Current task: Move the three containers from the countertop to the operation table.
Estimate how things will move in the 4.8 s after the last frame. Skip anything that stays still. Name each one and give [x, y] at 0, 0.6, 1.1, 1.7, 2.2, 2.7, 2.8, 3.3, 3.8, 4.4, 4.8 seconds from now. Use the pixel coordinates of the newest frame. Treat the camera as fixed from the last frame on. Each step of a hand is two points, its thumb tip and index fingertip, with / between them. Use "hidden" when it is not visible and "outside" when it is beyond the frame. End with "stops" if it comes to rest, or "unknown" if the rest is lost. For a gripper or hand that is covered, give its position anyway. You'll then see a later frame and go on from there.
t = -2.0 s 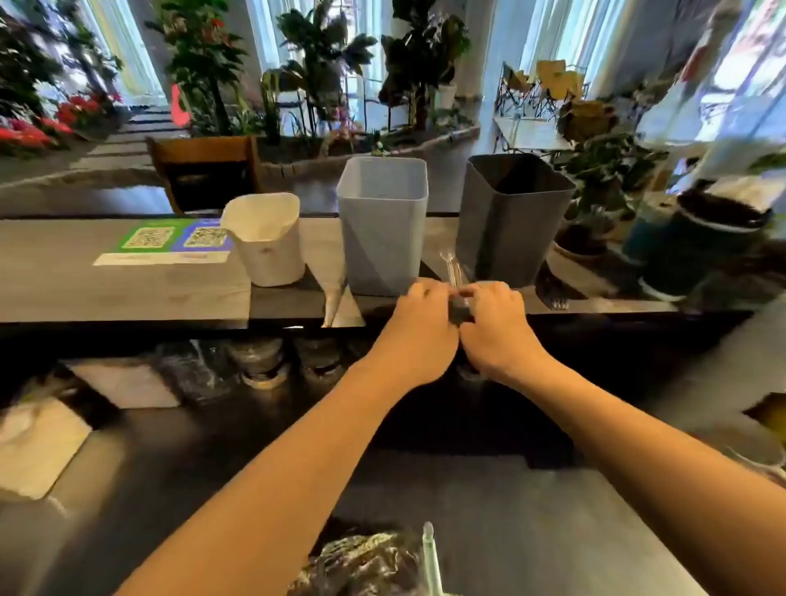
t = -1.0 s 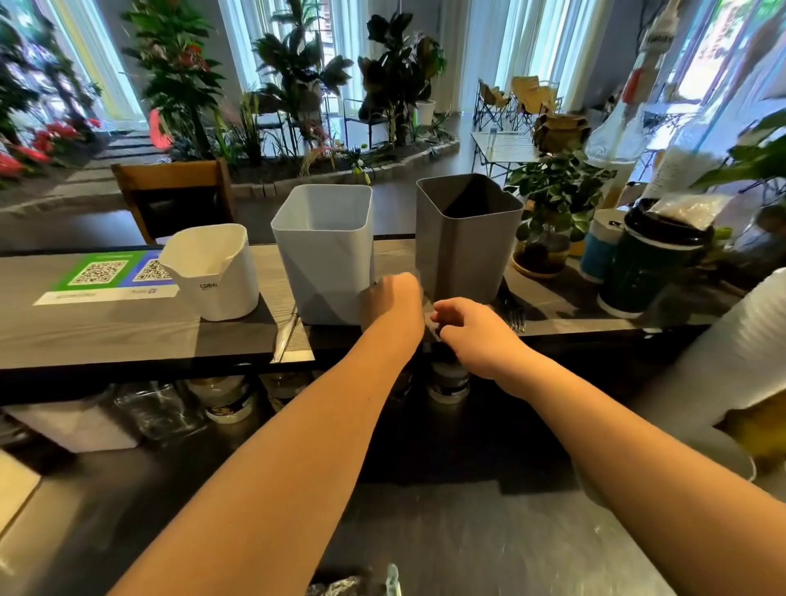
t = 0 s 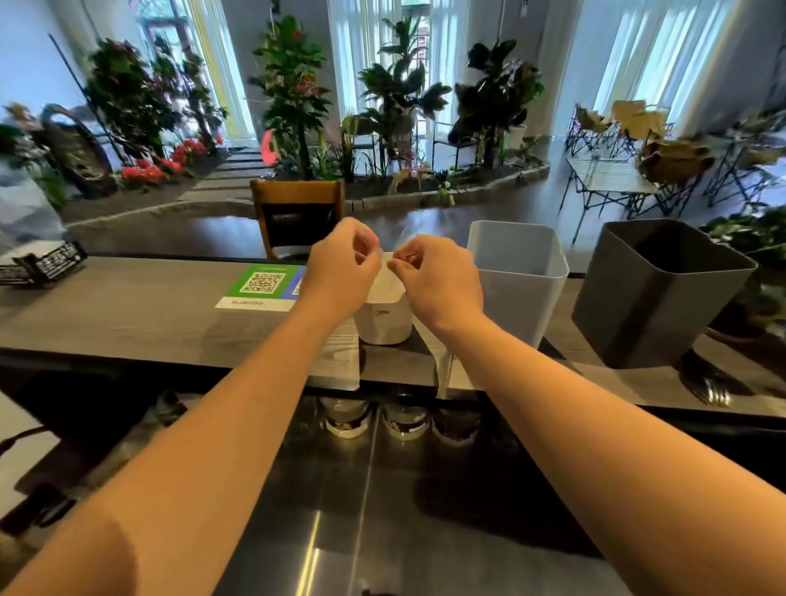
small white container: [384, 310] [361, 308] [393, 529] [415, 564] stops
dark grey container: [655, 292] [655, 292] [655, 292] [655, 292] [655, 292] [655, 292] [655, 292] [665, 295] [684, 296] [703, 512] outside
black plastic knife: [447, 371] [447, 371] [447, 371] [447, 371] [444, 370] [660, 423] [710, 464] outside hidden hidden hidden
left hand: [374, 249]/[374, 247] [349, 338]/[352, 326] [379, 592]/[382, 582] [423, 474]/[430, 452] [434, 405]/[445, 385] [638, 499]/[673, 465] [682, 497]/[727, 452] [666, 295]/[652, 269] [686, 288]/[671, 273] outside outside
right hand: [389, 255]/[393, 254] [368, 328]/[378, 317] [407, 589]/[409, 562] [448, 478]/[438, 451] [479, 428]/[479, 378] [645, 464]/[613, 453] [729, 462]/[698, 439] outside [731, 300]/[748, 266] outside outside

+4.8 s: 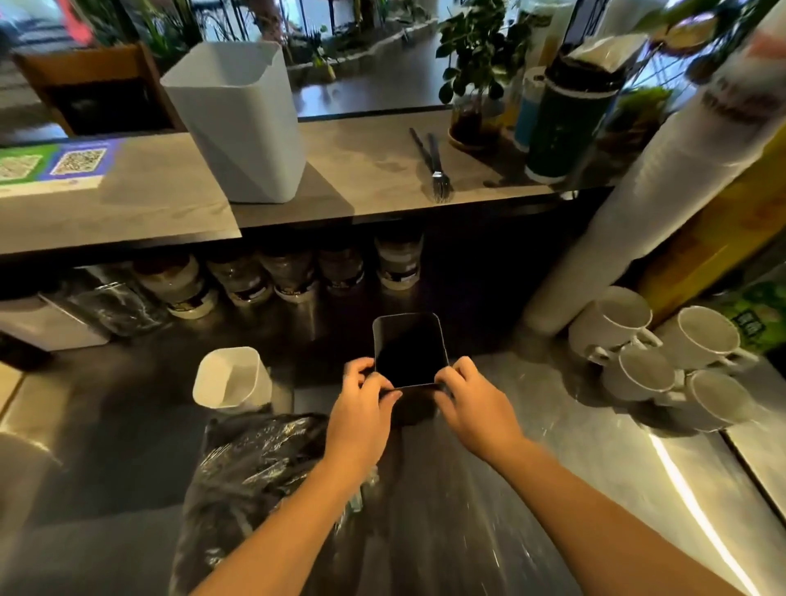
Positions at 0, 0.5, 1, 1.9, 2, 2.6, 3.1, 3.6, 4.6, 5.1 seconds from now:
light blue-grey container: [239, 122] [239, 122] [239, 122] [241, 98] [234, 97] outside outside [124, 66] [325, 367] [328, 361]
black plastic fork: [437, 170] [437, 170] [433, 154] [402, 139] [375, 105] [286, 30] [165, 26] hidden hidden hidden
black plastic knife: [422, 152] [422, 152] [423, 146] [392, 129] [378, 98] [322, 56] [257, 7] [277, 41] [433, 378] hidden
left hand: [397, 391]/[390, 390] [404, 314]/[391, 296] [408, 227]/[402, 198] [236, 121]/[209, 75] [232, 126]/[211, 83] [268, 14]/[275, 5] outside [234, 136]/[199, 142] [328, 392]/[323, 386] [320, 448]/[316, 416]
right hand: [431, 391]/[438, 382] [418, 273]/[421, 260] [448, 177]/[454, 170] [410, 165]/[420, 175] [397, 139]/[405, 145] [313, 35]/[316, 24] [315, 66]/[299, 69] [310, 98]/[293, 107] [456, 374]/[463, 384] [404, 395]/[409, 381]

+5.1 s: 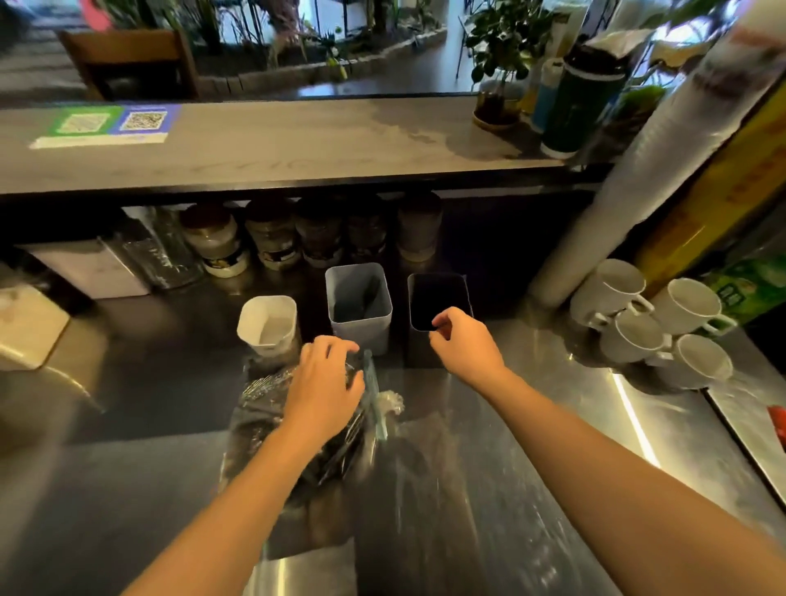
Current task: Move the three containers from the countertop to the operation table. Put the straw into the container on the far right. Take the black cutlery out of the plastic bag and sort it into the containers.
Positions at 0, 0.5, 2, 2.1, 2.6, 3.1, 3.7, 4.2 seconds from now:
pale blue bag clip: [375, 396] [375, 392] [478, 434] [506, 413] [483, 302] stops
clear plastic bag of black cutlery: [289, 430] [277, 463] [251, 465] [251, 465] [251, 465] [251, 465] [243, 446] [211, 457]
left hand: [359, 370]/[355, 345] [334, 471]/[344, 419] [452, 393]/[445, 379] [483, 400]/[467, 396] [490, 351]/[478, 334] [433, 398]/[443, 384] [229, 458]/[217, 421] [282, 494]/[272, 457]
right hand: [432, 329]/[435, 320] [368, 430]/[379, 393] [487, 450]/[481, 456] [517, 424]/[509, 434] [508, 344]/[512, 335] [447, 401]/[442, 408] [271, 469]/[297, 418] [341, 446]/[337, 441]

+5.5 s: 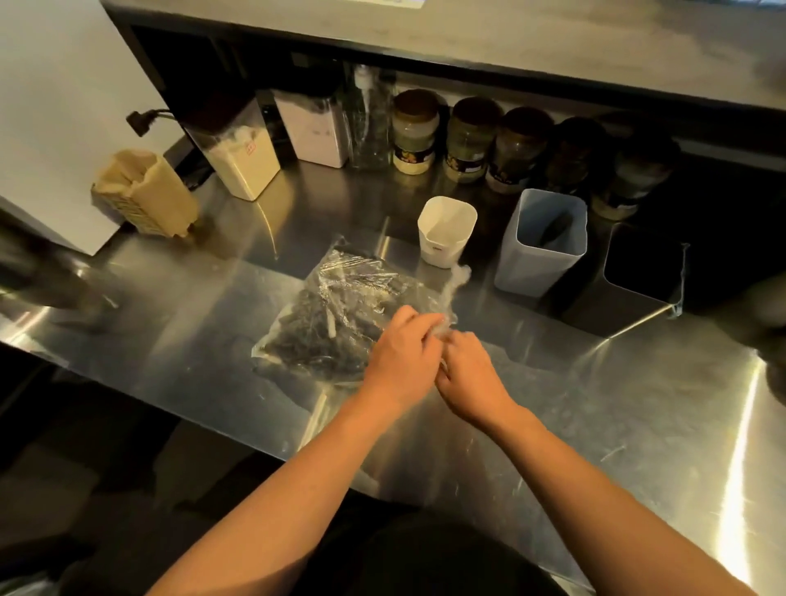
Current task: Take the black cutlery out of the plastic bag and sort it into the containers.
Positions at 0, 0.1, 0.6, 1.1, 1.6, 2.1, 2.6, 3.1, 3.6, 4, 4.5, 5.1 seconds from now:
clear plastic bag of black cutlery: [344, 320] [345, 320] [355, 323] [365, 331] [367, 335] [365, 336] [369, 338] [363, 337] [353, 328] [345, 330] [335, 312] [335, 312]
large bunch of black cutlery: hidden hidden hidden hidden hidden [385, 320] [395, 313] [433, 321] [489, 327] [562, 352] [604, 355] [590, 333]
left hand: [434, 329]/[443, 322] [433, 335]/[448, 329] [331, 294]/[334, 282] [321, 301]/[321, 289] [333, 310]/[330, 295] [363, 304]/[348, 269] [362, 300]/[347, 269] [355, 298]/[340, 275] [439, 294]/[428, 266] [477, 278]/[464, 262] [502, 270]/[496, 271] [538, 268]/[550, 262]
right hand: [439, 362]/[433, 369] [438, 348]/[421, 340] [341, 301]/[373, 277] [335, 315]/[381, 287] [376, 308]/[396, 288] [384, 290]/[388, 285] [394, 297]/[398, 290] [404, 315]/[412, 302] [487, 337]/[494, 317] [574, 372]/[584, 354] [614, 379]/[618, 357] [579, 352]/[594, 340]

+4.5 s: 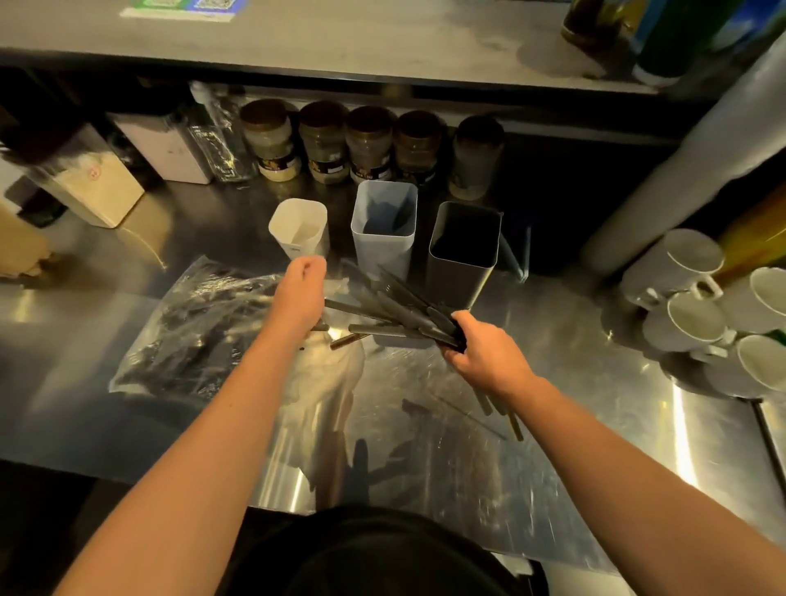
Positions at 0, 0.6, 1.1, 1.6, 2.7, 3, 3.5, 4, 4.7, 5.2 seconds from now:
large bunch of black cutlery: [432, 323] [408, 304] [384, 304] [390, 297] [546, 289] [541, 288] [539, 275] [515, 275] [515, 287] [518, 287]
small bunch of black knives: hidden [333, 255] [263, 214] [278, 228] [447, 179] [461, 206] hidden hidden hidden hidden
small bunch of black knives: hidden hidden hidden hidden hidden hidden hidden [482, 192] [471, 193] [449, 213]
left hand: [319, 259]/[324, 261] [330, 251]/[347, 245] [238, 185]/[251, 191] [317, 190]/[311, 207] [441, 132]/[446, 135] [492, 180]/[484, 180] [506, 176]/[539, 194] [482, 160]/[506, 164] [488, 158]/[486, 162] [495, 173]/[479, 173]
right hand: [441, 343]/[446, 323] [401, 324]/[412, 311] [370, 322]/[380, 311] [373, 304]/[390, 294] [528, 294]/[536, 305] [524, 291]/[529, 297] [523, 269]/[502, 278] [503, 275]/[475, 285] [501, 286]/[511, 321] [492, 290]/[502, 300]

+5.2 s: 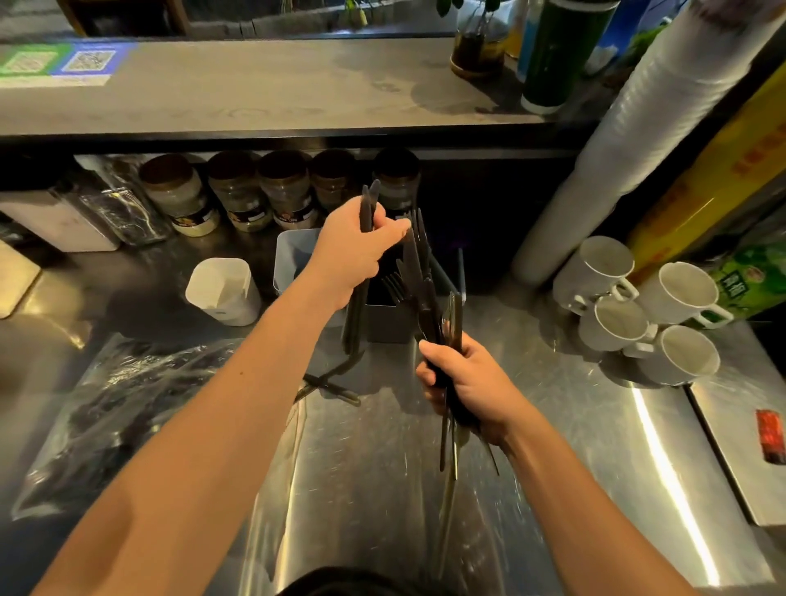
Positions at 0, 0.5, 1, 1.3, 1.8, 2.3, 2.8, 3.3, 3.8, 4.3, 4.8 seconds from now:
large bunch of black cutlery: [442, 338] [442, 338] [459, 352] [462, 347] [463, 335] [437, 349] [422, 352] [415, 348] [410, 347] [401, 339] [410, 331]
small bunch of black knives: [362, 270] [392, 245] [358, 189] [382, 198] hidden hidden hidden hidden hidden hidden hidden
small bunch of black forks: hidden hidden hidden hidden hidden [394, 252] [310, 260] [317, 276] [340, 334] [301, 277] [300, 237]
left hand: [402, 224]/[384, 228] [422, 253]/[412, 245] [355, 123]/[350, 128] [387, 149]/[382, 155] [405, 242]/[403, 232] [375, 209]/[405, 225] [300, 159]/[316, 181] [376, 207]/[366, 217] [382, 269]/[380, 277] [296, 231]/[299, 238] [309, 204]/[294, 198]
right hand: [417, 344]/[429, 353] [424, 342]/[420, 339] [444, 338]/[432, 357] [451, 329]/[443, 344] [454, 313]/[443, 328] [416, 313]/[412, 337] [402, 320]/[410, 340] [394, 304]/[399, 326] [402, 292]/[399, 315] [401, 282]/[393, 304] [406, 291]/[401, 313]

